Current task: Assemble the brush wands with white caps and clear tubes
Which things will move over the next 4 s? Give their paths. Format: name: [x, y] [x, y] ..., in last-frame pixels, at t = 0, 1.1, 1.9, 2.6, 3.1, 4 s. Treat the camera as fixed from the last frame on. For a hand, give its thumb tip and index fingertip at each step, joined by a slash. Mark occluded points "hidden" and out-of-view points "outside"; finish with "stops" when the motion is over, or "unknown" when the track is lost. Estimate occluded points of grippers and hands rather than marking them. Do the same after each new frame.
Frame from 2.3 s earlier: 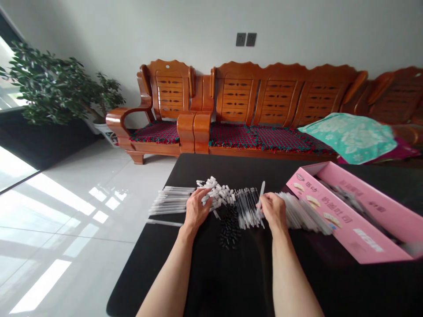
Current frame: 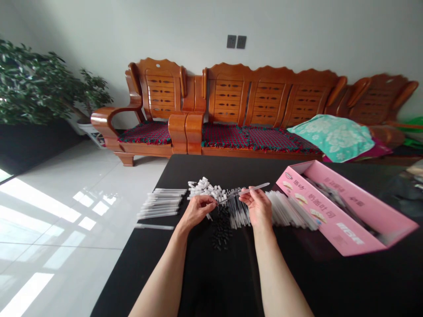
clear tube: [255, 188] [237, 195] [244, 193] [239, 194] stops
left hand: [215, 205]/[217, 208] [225, 204]/[224, 198] [223, 210]/[223, 208] [216, 196]/[216, 193] [221, 199]/[221, 198] [222, 199]/[220, 199]
right hand: [250, 190]/[250, 188] [235, 197]/[235, 196] [246, 193]/[244, 191] [237, 195]/[236, 193] stops

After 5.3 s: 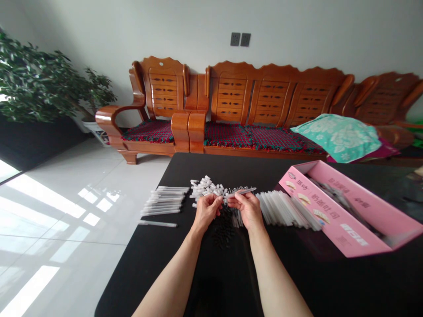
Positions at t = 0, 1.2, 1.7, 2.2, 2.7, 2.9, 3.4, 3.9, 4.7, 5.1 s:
clear tube: [241, 193] [240, 193] [240, 193] [239, 193] [239, 193] [239, 193] [243, 193] [243, 191] [219, 197] [218, 195]
small black tip: [223, 198] [222, 198] [223, 197] [223, 198] [223, 199] [224, 199] [229, 199] [234, 207] hidden hidden
white cap: hidden hidden hidden hidden hidden hidden hidden [209, 200] [207, 187] [206, 188]
left hand: [224, 196]/[222, 205] [223, 195]/[222, 197] [222, 195]/[223, 202] [224, 196]/[222, 205] [226, 198]/[222, 205] [226, 200]/[223, 205] [220, 197]/[220, 195] [216, 200]/[215, 198] [209, 189]/[210, 182] [208, 189]/[206, 189]
right hand: [236, 194]/[237, 193] [236, 194]/[237, 193] [236, 194]/[237, 193] [235, 194]/[237, 194] [235, 194]/[236, 194] [236, 194]/[237, 195] [239, 193]/[240, 194] [241, 193]/[242, 195] [227, 203]/[224, 207] [228, 204]/[224, 207]

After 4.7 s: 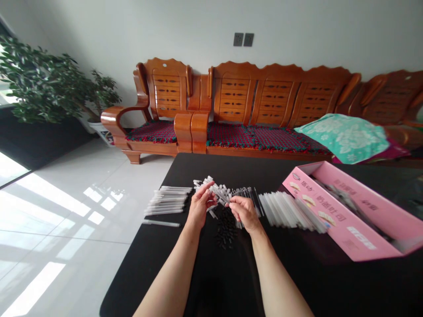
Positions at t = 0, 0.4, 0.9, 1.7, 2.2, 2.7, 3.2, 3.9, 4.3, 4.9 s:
clear tube: [222, 197] [221, 196] [221, 198] [217, 200] [211, 193] [162, 210] [166, 211] hidden hidden hidden
assembled capped tube: [161, 223] [161, 223] [161, 223] [161, 223] [161, 223] [161, 223] [161, 223] [167, 222] [168, 214] hidden
white cap: [210, 188] [209, 188] [209, 189] [206, 192] [191, 187] hidden hidden hidden hidden hidden
left hand: [212, 189]/[213, 182] [211, 189]/[209, 189] [212, 189]/[209, 190] [215, 191]/[211, 195] [192, 184]/[191, 186] [146, 199]/[145, 202] [157, 213]/[162, 195] [167, 223]/[180, 200] [166, 217]/[178, 199] [165, 217]/[175, 198]
right hand: [230, 204]/[227, 207] [231, 204]/[227, 207] [228, 205]/[225, 209] [228, 202]/[227, 211] [237, 194]/[232, 198] [240, 193]/[235, 196] [243, 190]/[239, 193] [270, 215]/[266, 220] [267, 210]/[266, 210] [267, 212]/[264, 211]

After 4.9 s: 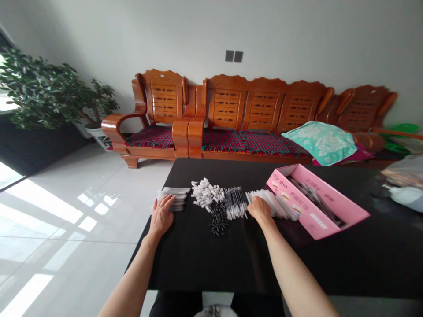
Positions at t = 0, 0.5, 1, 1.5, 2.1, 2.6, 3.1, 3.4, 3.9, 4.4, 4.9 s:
clear tube: hidden [249, 208] [251, 208] [249, 208] [240, 204] [226, 202] [232, 205] [237, 207] [244, 207] [243, 207] [245, 192]
thin black wand: hidden hidden hidden hidden hidden hidden hidden hidden hidden [233, 206] [224, 205]
left hand: [167, 213]/[176, 197] [177, 206]/[180, 196] [207, 207]/[212, 205] [212, 206]/[215, 205] [209, 202]/[213, 201] [208, 207]/[209, 205] [202, 206]/[203, 206] [203, 209]/[206, 206] [231, 206]/[230, 208] [229, 204]/[228, 205] [216, 213]/[217, 215]
right hand: [252, 206]/[250, 206] [246, 207]/[247, 212] [251, 208]/[252, 212] [249, 207]/[251, 211] [240, 205]/[240, 207] [222, 206]/[224, 205] [229, 210]/[229, 210] [235, 210]/[236, 210] [242, 211]/[242, 211] [241, 212]/[241, 211] [241, 196]/[242, 196]

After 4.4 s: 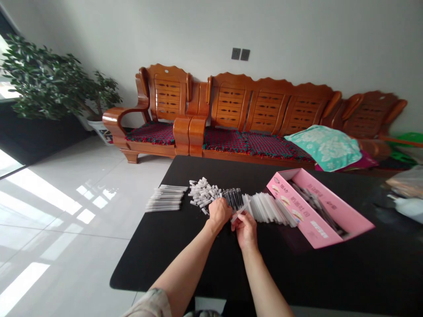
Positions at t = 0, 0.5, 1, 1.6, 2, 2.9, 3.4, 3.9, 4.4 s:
clear tube: [241, 210] [244, 195] [244, 192] [238, 196] [233, 205] [233, 207] [233, 206] [229, 204] [229, 205]
thin black wand: [231, 208] [221, 207] [222, 209] [221, 209] hidden hidden hidden hidden hidden
left hand: [227, 205]/[226, 207] [212, 214]/[214, 216] [211, 218]/[212, 221] [213, 214]/[214, 217] [207, 208]/[211, 200] [207, 216]/[209, 217] [211, 212]/[211, 212] [214, 213]/[212, 212] [215, 211]/[213, 212]
right hand: [239, 214]/[239, 214] [239, 198]/[241, 198] [240, 195]/[241, 195] [234, 199]/[235, 200] [231, 207]/[231, 208] [231, 210]/[232, 210] [231, 208]/[232, 209] [225, 206]/[226, 207] [223, 207]/[225, 207]

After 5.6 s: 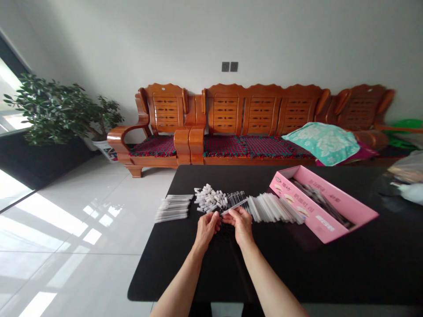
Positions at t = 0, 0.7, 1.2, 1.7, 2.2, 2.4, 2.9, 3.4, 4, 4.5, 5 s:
clear tube: [234, 207] [233, 207] [233, 207] [233, 207] [233, 208] [232, 209] [214, 207] [234, 217] [235, 214] [214, 218] [216, 219]
small black tip: [220, 216] [220, 216] [220, 216] [220, 217] [220, 217] [221, 218] [203, 216] [229, 233] hidden hidden hidden
white cap: hidden hidden hidden hidden hidden hidden hidden hidden [198, 208] [202, 209] [206, 211]
left hand: [220, 213]/[221, 221] [224, 217]/[220, 215] [223, 217]/[219, 214] [223, 217]/[219, 213] [223, 217]/[220, 217] [222, 215]/[221, 222] [205, 216]/[204, 216] [208, 218]/[208, 215] [200, 212]/[202, 209] [203, 209]/[205, 206] [207, 207]/[210, 205]
right hand: [229, 209]/[231, 210] [228, 209]/[230, 211] [228, 209]/[230, 211] [228, 210]/[230, 211] [228, 210]/[230, 212] [227, 210]/[229, 212] [229, 212]/[230, 214] [232, 210]/[230, 215] [236, 212]/[231, 212] [219, 221]/[216, 223] [219, 221]/[215, 223]

